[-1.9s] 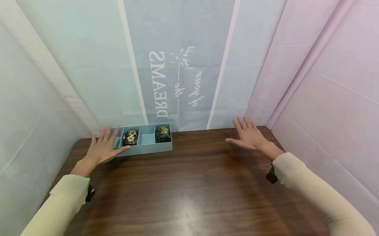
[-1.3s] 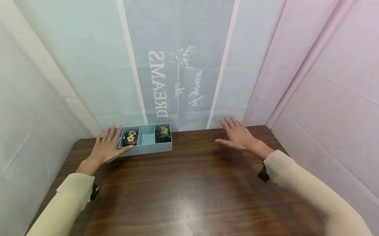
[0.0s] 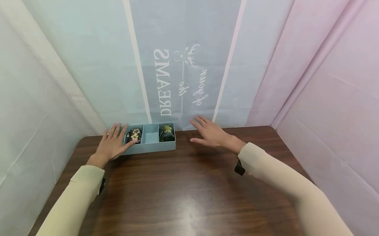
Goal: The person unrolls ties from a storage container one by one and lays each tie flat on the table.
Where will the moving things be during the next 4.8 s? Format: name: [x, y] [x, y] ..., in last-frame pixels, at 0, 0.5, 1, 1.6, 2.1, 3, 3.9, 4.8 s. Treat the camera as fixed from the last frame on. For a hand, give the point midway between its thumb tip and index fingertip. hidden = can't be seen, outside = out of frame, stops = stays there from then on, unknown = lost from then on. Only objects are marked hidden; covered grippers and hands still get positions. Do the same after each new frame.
right hand: [193, 130] [184, 129] [176, 128] [169, 130] [166, 132] [165, 136] [165, 134] [166, 128]

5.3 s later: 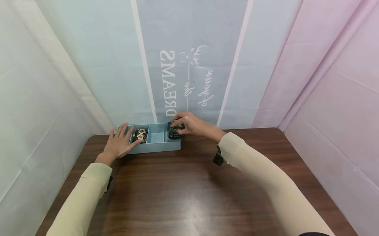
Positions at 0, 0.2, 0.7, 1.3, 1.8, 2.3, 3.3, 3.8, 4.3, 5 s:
navy tie with green flowers: [175, 131] [179, 133] [186, 142] [192, 156] [194, 165] [194, 170] [192, 172] [192, 171] [191, 171] [189, 172]
right hand: [175, 129] [178, 131] [186, 142] [194, 156] [197, 166] [195, 171] [194, 173] [194, 174] [194, 173] [198, 174]

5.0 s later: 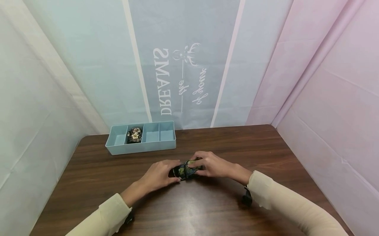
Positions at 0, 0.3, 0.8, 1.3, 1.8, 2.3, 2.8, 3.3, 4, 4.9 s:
navy tie with green flowers: [185, 170] [187, 170] [188, 170] [191, 168] [194, 168] [197, 168] stops
left hand: [183, 173] [183, 177] [184, 179] [184, 177] [183, 178] [185, 176] [197, 170] [200, 173] [198, 174] [192, 175]
right hand: [193, 172] [195, 171] [196, 173] [195, 167] [204, 167] [212, 165] [212, 164] [210, 165] [208, 167] [211, 164]

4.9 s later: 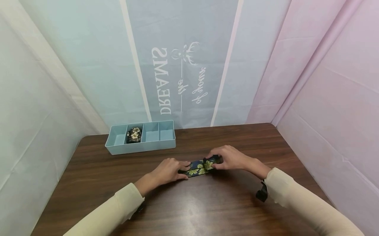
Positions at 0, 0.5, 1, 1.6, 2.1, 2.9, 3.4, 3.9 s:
navy tie with green flowers: [200, 167] [198, 168] [196, 169] [192, 169] [190, 169] [193, 167] [198, 167] [199, 167]
left hand: [192, 175] [188, 175] [185, 175] [180, 175] [177, 175] [193, 170] [200, 170] [201, 171]

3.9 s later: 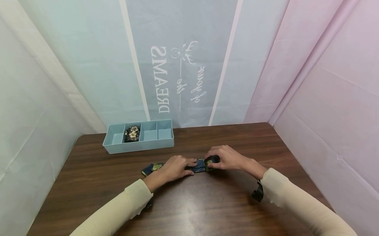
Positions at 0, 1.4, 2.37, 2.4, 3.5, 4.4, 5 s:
navy tie with green flowers: [198, 166] [190, 167] [187, 168] [187, 168] [198, 167] [193, 167] [190, 167]
left hand: [199, 170] [188, 172] [187, 171] [187, 170] [200, 170] [193, 170] [189, 171]

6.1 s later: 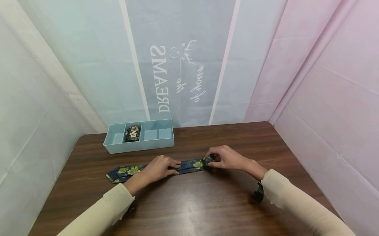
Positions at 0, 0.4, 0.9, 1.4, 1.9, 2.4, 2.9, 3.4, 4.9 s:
navy tie with green flowers: [184, 167] [180, 167] [180, 167] [191, 165] [160, 167] [158, 168] [153, 169] [151, 170] [144, 172]
left hand: [183, 171] [178, 171] [179, 171] [195, 166] [201, 168] [200, 168] [198, 170] [195, 170] [187, 172]
right hand: [209, 162] [209, 161] [212, 160] [212, 161] [212, 162] [209, 163] [210, 162] [214, 162] [217, 161]

